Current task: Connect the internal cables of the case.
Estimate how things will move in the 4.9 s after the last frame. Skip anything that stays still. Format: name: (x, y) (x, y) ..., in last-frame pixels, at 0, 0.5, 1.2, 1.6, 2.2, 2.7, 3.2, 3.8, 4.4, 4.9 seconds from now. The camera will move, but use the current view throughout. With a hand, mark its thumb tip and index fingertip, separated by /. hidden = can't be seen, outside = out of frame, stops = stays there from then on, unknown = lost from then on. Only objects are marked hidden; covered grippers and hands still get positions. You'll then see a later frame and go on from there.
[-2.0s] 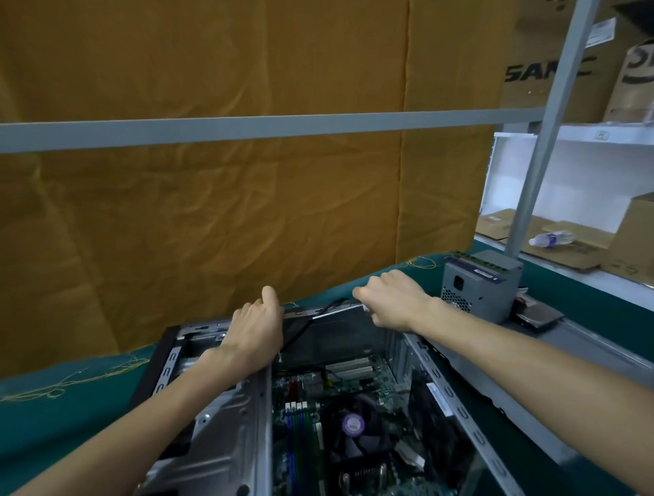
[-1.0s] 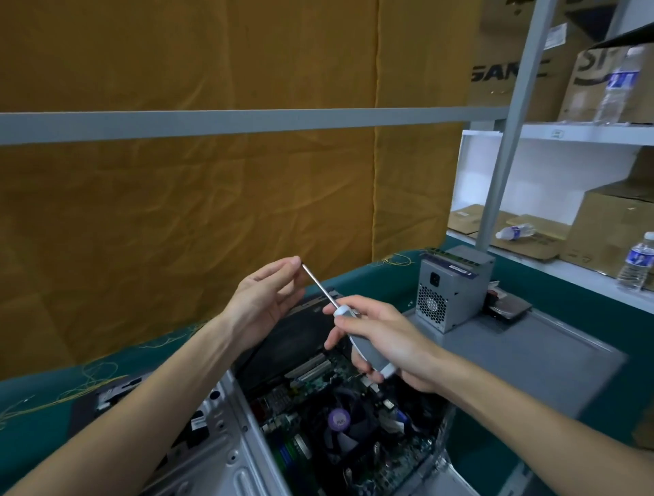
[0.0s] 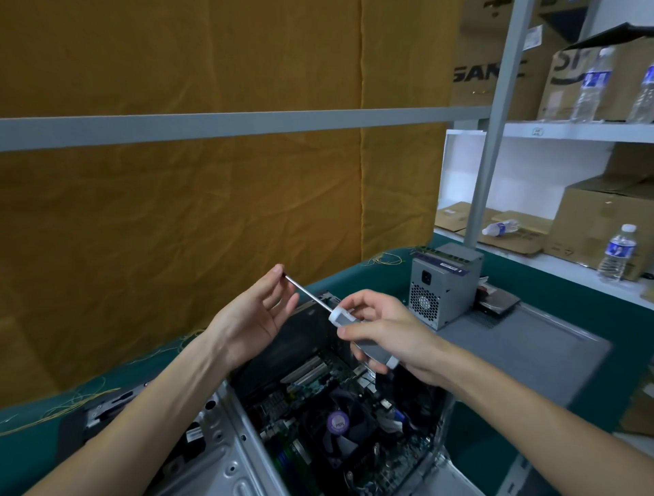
grey and white screwdriver: (340, 317) (354, 296) (348, 309) (327, 309) (329, 322) (329, 336) (331, 334) (329, 330) stops
left hand: (285, 268)/(289, 268) (280, 282)/(289, 283) (329, 348)/(336, 348) (324, 361)/(335, 336) (318, 363)/(334, 335) (319, 373)/(320, 357) (326, 376)/(323, 356) (342, 377)/(324, 357) (339, 380)/(323, 357) (335, 380)/(323, 357)
right hand: (338, 330)/(337, 313) (364, 304)/(363, 291) (333, 295)/(346, 280) (314, 312)/(323, 295) (317, 315)/(325, 298) (320, 308)/(325, 298) (328, 310)/(319, 293) (312, 309)/(311, 282) (315, 307)/(334, 296) (309, 305)/(311, 284)

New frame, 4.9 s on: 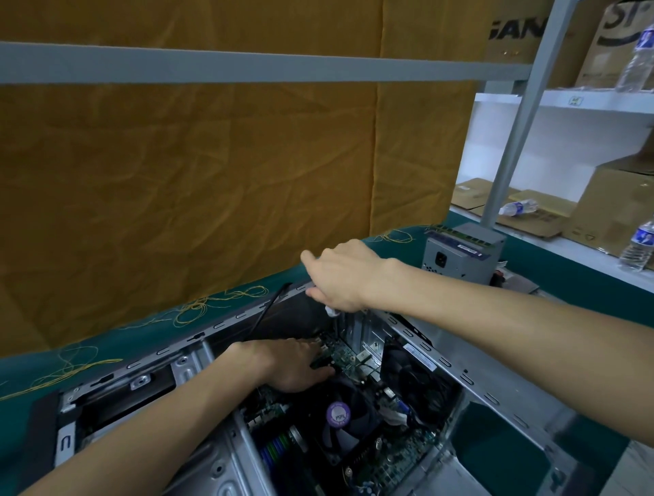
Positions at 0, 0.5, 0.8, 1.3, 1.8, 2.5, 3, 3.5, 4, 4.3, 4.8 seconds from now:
left hand: (337, 367)/(325, 340) (332, 366)/(324, 338) (333, 365)/(324, 339) (331, 366)/(321, 340) (341, 362)/(325, 348) (378, 412)/(363, 368) (379, 412)/(364, 369) (323, 350)/(327, 347) (312, 356)/(333, 337) stops
right hand: (312, 286)/(315, 264) (314, 292)/(319, 276) (323, 302)/(329, 288) (319, 292)/(332, 274) (313, 296)/(328, 280) (319, 292)/(329, 280) (312, 294)/(324, 281) (322, 288)/(329, 274) (325, 289)/(334, 283) (319, 289)/(331, 280) (326, 299)/(331, 283)

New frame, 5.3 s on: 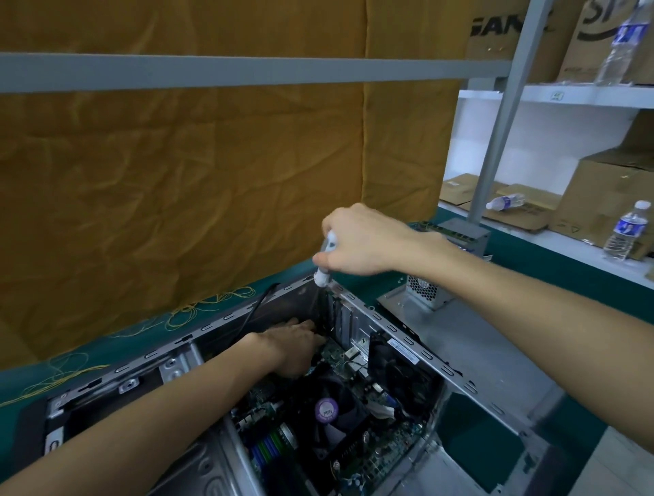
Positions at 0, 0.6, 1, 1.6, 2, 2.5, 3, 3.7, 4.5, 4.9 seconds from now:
grey and white screwdriver: (322, 276) (437, 286) (408, 298) (409, 261) (387, 244) (344, 305) (349, 301) (355, 299) (349, 308) (332, 308)
small dark screw: hidden hidden hidden hidden (353, 248) (278, 247) (280, 242) (275, 262) hidden hidden
left hand: (311, 350)/(323, 335) (345, 284)/(351, 275) (345, 288)/(350, 284) (348, 273)/(355, 262) (342, 245)/(347, 236) (274, 236)/(282, 227) (276, 240)/(286, 230) (269, 263)/(279, 257) (326, 345)/(332, 339) (318, 349)/(335, 339)
right hand: (318, 257)/(335, 256) (427, 313)/(425, 308) (400, 306)/(409, 306) (372, 275)/(376, 274) (353, 249)/(348, 258) (341, 319)/(345, 309) (343, 315)/(343, 308) (362, 316)/(353, 290) (343, 300)/(347, 285) (332, 305)/(326, 295)

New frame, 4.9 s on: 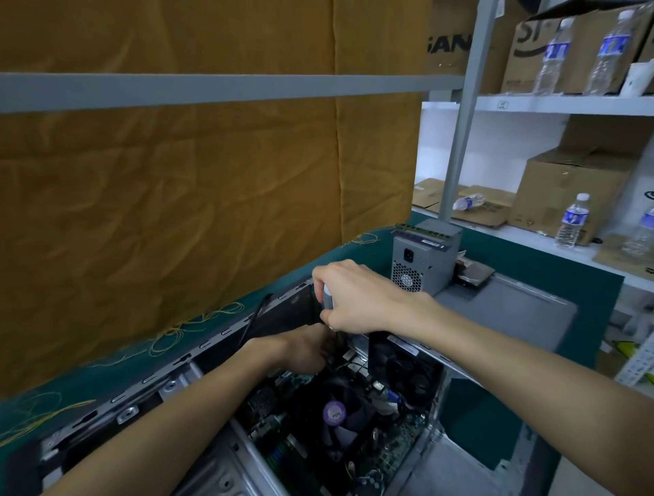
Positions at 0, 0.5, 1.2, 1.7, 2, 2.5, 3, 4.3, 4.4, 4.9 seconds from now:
grey and white screwdriver: (330, 312) (330, 317) (332, 318) (330, 321) (331, 321) (328, 325) (327, 322) (330, 332) stops
left hand: (316, 356)/(331, 345) (319, 362)/(338, 345) (303, 367)/(334, 363) (305, 373)/(337, 359) (306, 374)/(334, 364) (311, 369)/(339, 354) (307, 367)/(339, 355) stops
right hand: (330, 309)/(323, 300) (330, 310)/(322, 300) (318, 308)/(322, 298) (317, 308)/(322, 298) (317, 309)/(322, 298) (317, 304)/(327, 293) (323, 304)/(319, 287) (303, 298)/(298, 269) (314, 306)/(308, 277) (308, 304)/(311, 277)

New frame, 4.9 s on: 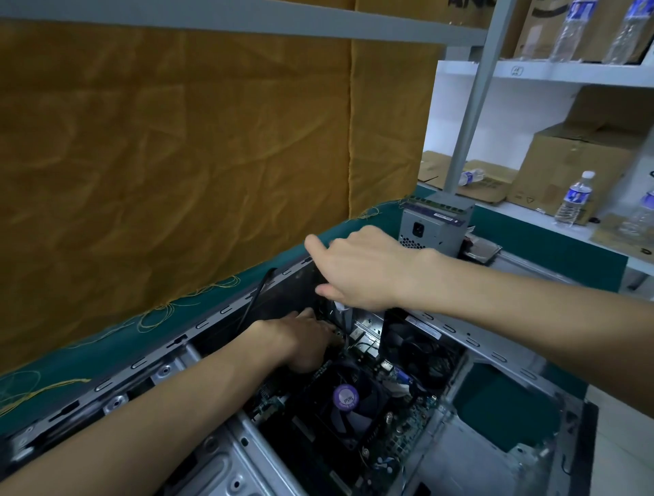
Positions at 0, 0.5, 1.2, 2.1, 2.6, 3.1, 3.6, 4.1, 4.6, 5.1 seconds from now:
right hand: (318, 281)/(321, 252) (316, 285)/(313, 253) (320, 280)/(324, 259) (329, 284)/(348, 269) (343, 294)/(334, 271) (350, 283)/(351, 279) (332, 288)/(334, 267) (333, 290)/(334, 269) (339, 292)/(339, 270) (329, 289)/(341, 274)

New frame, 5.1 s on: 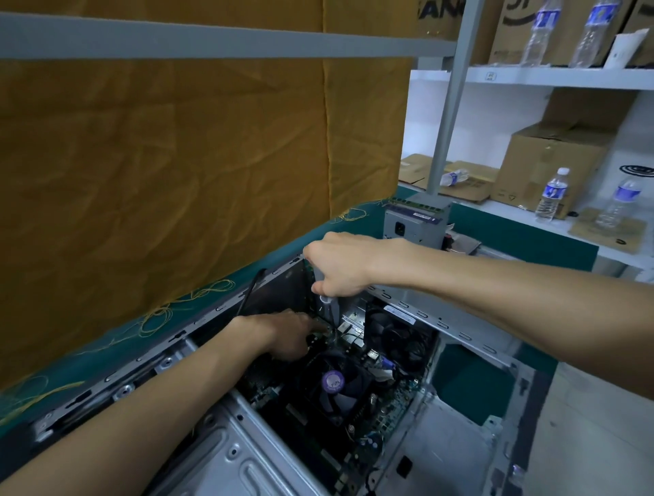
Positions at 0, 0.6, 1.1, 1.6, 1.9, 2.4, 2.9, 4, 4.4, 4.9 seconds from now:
grey and white screwdriver: (326, 298) (327, 271) (428, 265) (386, 271) (388, 254) (426, 250) (409, 305) (432, 317) (472, 346) (467, 357)
small dark screw: hidden hidden hidden hidden hidden (387, 235) (352, 230) (339, 279) (377, 332) hidden
left hand: (299, 339)/(331, 327) (278, 288)/(297, 277) (327, 261)/(328, 252) (326, 264)/(331, 259) (326, 261)/(332, 253) (383, 239)/(390, 230) (353, 237)/(353, 233) (331, 281)/(335, 279) (369, 330)/(369, 326) (404, 388)/(413, 387)
right hand: (315, 285)/(326, 271) (314, 254)/(332, 248) (407, 278)/(417, 283) (380, 275)/(387, 281) (373, 262)/(373, 266) (380, 238)/(373, 244) (394, 319)/(385, 293) (423, 333)/(429, 317) (469, 347)/(461, 339) (452, 336)/(473, 317)

